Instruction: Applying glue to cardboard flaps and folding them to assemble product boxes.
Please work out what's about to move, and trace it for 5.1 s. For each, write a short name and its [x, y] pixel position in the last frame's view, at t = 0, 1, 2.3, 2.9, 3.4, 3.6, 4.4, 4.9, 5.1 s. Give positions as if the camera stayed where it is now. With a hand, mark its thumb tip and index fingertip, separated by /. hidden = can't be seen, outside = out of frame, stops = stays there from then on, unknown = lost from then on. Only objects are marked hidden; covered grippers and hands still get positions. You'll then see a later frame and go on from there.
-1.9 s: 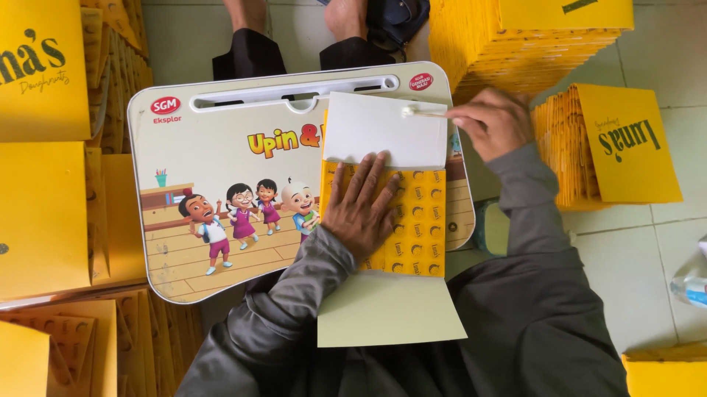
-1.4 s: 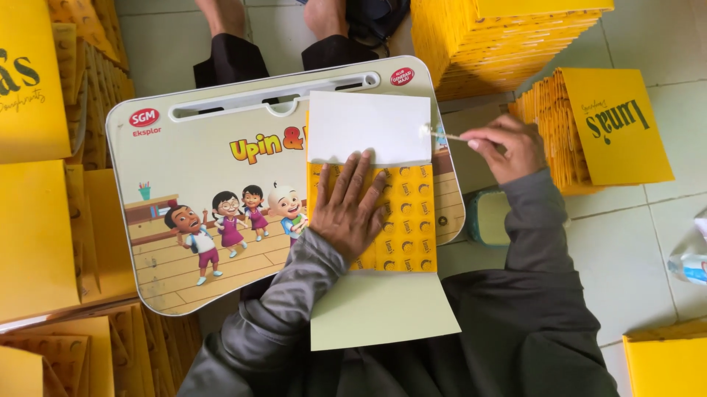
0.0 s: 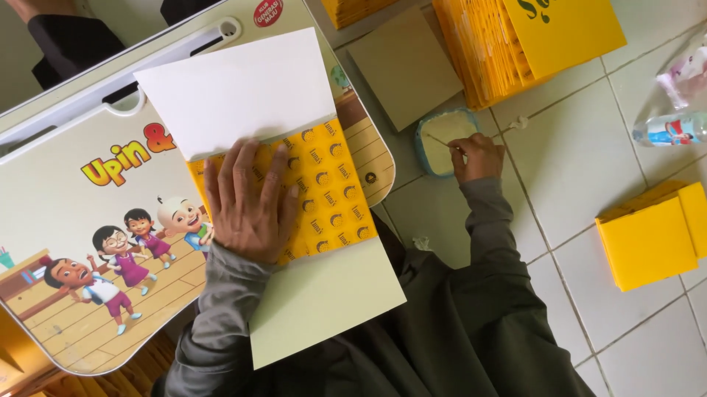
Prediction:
yellow paper bag with white-lined flaps: [282, 196] [287, 199] [300, 199] [300, 199] [302, 196] [303, 199] [299, 199] stops
thin glue applicator stick: [444, 143] [451, 154] [213, 68] [223, 59] [313, 59] [259, 69] outside [314, 111] [306, 131]
left hand: [290, 184]/[284, 144] [300, 183]/[289, 146] [306, 185]/[297, 147] [308, 186]/[299, 146] [308, 185]/[299, 147] [308, 186]/[300, 148] [315, 210]/[290, 171] [312, 215]/[310, 193] [303, 193]/[275, 143]
right hand: [455, 148]/[453, 146] [462, 165]/[461, 157] [243, 73]/[231, 68] [242, 63]/[234, 57] [341, 69]/[333, 64] [285, 76]/[277, 73] outside/[343, 17] [331, 113]/[335, 124] [326, 140]/[329, 141]

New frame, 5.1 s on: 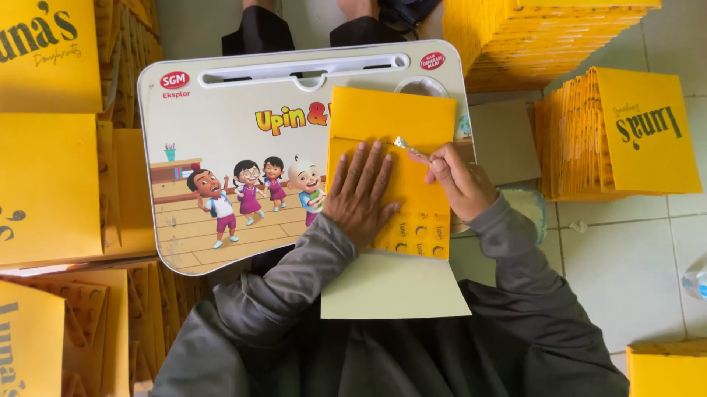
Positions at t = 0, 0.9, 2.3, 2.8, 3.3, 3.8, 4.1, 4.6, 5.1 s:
yellow paper bag with white-lined flaps: [391, 201] [390, 197] [370, 152] [370, 152] [371, 151] [371, 150] [370, 149] [369, 150] [364, 128]
thin glue applicator stick: [418, 153] [424, 170] [479, 195] [481, 221] [476, 214] [469, 188] [483, 233] [481, 229] [558, 208]
left hand: [398, 201]/[392, 154] [383, 187]/[371, 142] [409, 196]/[382, 132] [409, 196]/[382, 133] [411, 196]/[383, 131] [410, 196]/[383, 132] [410, 194]/[383, 131] [409, 195]/[381, 132] [410, 174]/[366, 119]
right hand: [434, 164]/[431, 167] [445, 184]/[432, 174] [497, 200]/[497, 194] [503, 220]/[498, 214] [503, 214]/[494, 209] [493, 192]/[485, 186] [507, 235]/[499, 228] [506, 234]/[496, 226] [564, 232]/[567, 222]

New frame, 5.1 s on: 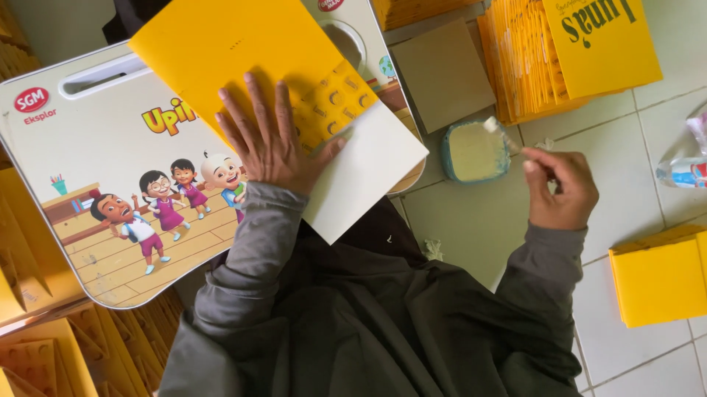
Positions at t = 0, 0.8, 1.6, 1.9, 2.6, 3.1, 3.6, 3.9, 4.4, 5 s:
thin glue applicator stick: [511, 142] [480, 148] [433, 163] [437, 158] [415, 196] [417, 181] [435, 164] [386, 223] [385, 217] [402, 192]
left hand: [348, 137]/[281, 83] [351, 149]/[291, 86] [354, 144]/[291, 87] [354, 145]/[292, 86] [355, 145]/[292, 87] [355, 145]/[293, 87] [354, 143]/[292, 85] [355, 142]/[291, 86] [353, 134]/[286, 82] [341, 155]/[297, 93]
right hand: [521, 167]/[522, 156] [493, 160]/[489, 153] [456, 179]/[451, 167] [457, 174]/[453, 162] [437, 203]/[432, 193] [438, 193]/[433, 182] [452, 184]/[447, 172] [416, 231]/[405, 220] [413, 222]/[402, 214] [425, 205]/[417, 195]

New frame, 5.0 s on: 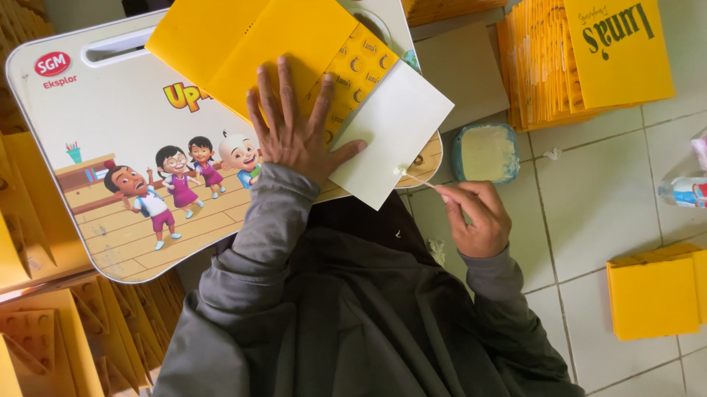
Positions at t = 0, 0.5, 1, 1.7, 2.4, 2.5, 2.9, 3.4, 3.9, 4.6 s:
yellow paper bag with white-lined flaps: [302, 68] [302, 67] [300, 69] [312, 73] [313, 72] [312, 71] [309, 72] [308, 74] [335, 110] [344, 110]
thin glue applicator stick: [424, 183] [426, 185] [405, 204] [385, 170] [357, 155] [345, 150] [365, 167] [467, 128] [526, 156] hidden
left hand: [364, 142]/[328, 74] [366, 142]/[328, 75] [363, 140]/[326, 76] [329, 119]/[330, 77] [330, 119]/[329, 77] [329, 118]/[327, 77] [331, 115]/[328, 79] [328, 116]/[326, 82] [342, 162]/[353, 128] [342, 144]/[340, 107]
right hand: [446, 198]/[439, 187] [448, 198]/[441, 189] [431, 210]/[420, 203] [410, 151]/[393, 159] [380, 139]/[368, 145] [369, 131]/[357, 137] [390, 149]/[375, 157] [498, 137]/[492, 132] [533, 149]/[533, 147] [436, 214]/[433, 201]

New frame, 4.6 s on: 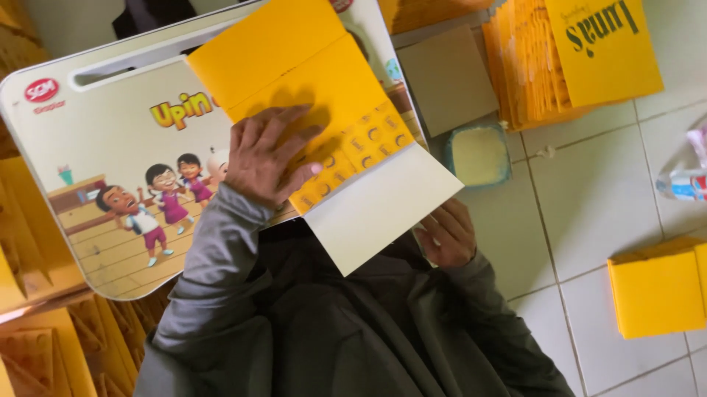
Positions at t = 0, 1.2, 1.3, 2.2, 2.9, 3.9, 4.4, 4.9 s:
yellow paper bag with white-lined flaps: [323, 130] [305, 107] [303, 107] [307, 104] [302, 104] [306, 111] [331, 117] [323, 131]
crumpled white tissue: [418, 261] [418, 261] [418, 261] [418, 261] [418, 261] [418, 261] [440, 244] [375, 167]
left hand: [322, 164]/[319, 127] [338, 185]/[312, 114] [340, 181]/[311, 113] [278, 116]/[289, 111] [340, 187]/[324, 118] [327, 182]/[319, 113] [349, 160]/[346, 114] [353, 205]/[344, 162]
right hand: [422, 225]/[418, 213] [369, 159]/[399, 85] [367, 158]/[392, 91] [379, 110]/[382, 86] [367, 108]/[385, 78] [459, 155]/[470, 120] [441, 248]/[438, 233] [388, 164]/[374, 156]

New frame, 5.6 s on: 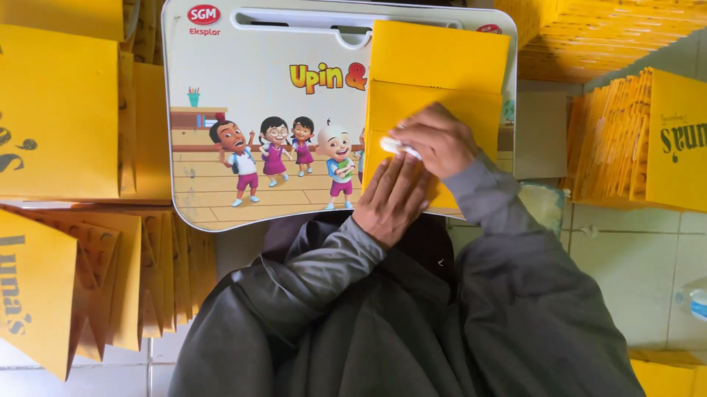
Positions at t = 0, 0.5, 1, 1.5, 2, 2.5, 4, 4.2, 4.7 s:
yellow paper bag with white-lined flaps: [434, 114] [434, 112] [441, 104] [433, 107] [430, 107] [423, 112] [397, 101] [395, 98] [410, 100]
crumpled white tissue: [398, 148] [458, 152] [367, 179] [459, 143] [454, 134] [473, 120] [440, 58] [432, 50] [516, 106]
left hand: [431, 200]/[429, 166] [438, 211]/[436, 164] [428, 201]/[419, 184] [439, 208]/[445, 166] [443, 217]/[469, 180] [436, 195]/[470, 183] [404, 188]/[437, 170] [403, 186]/[437, 169] [421, 206]/[427, 154]
right hand: [404, 134]/[393, 132] [462, 141]/[449, 136] [365, 163]/[367, 171] [467, 139]/[458, 129] [466, 132]/[458, 125] [483, 124]/[479, 117] [448, 62]/[446, 57] [437, 62]/[438, 60] [510, 119]/[531, 100]

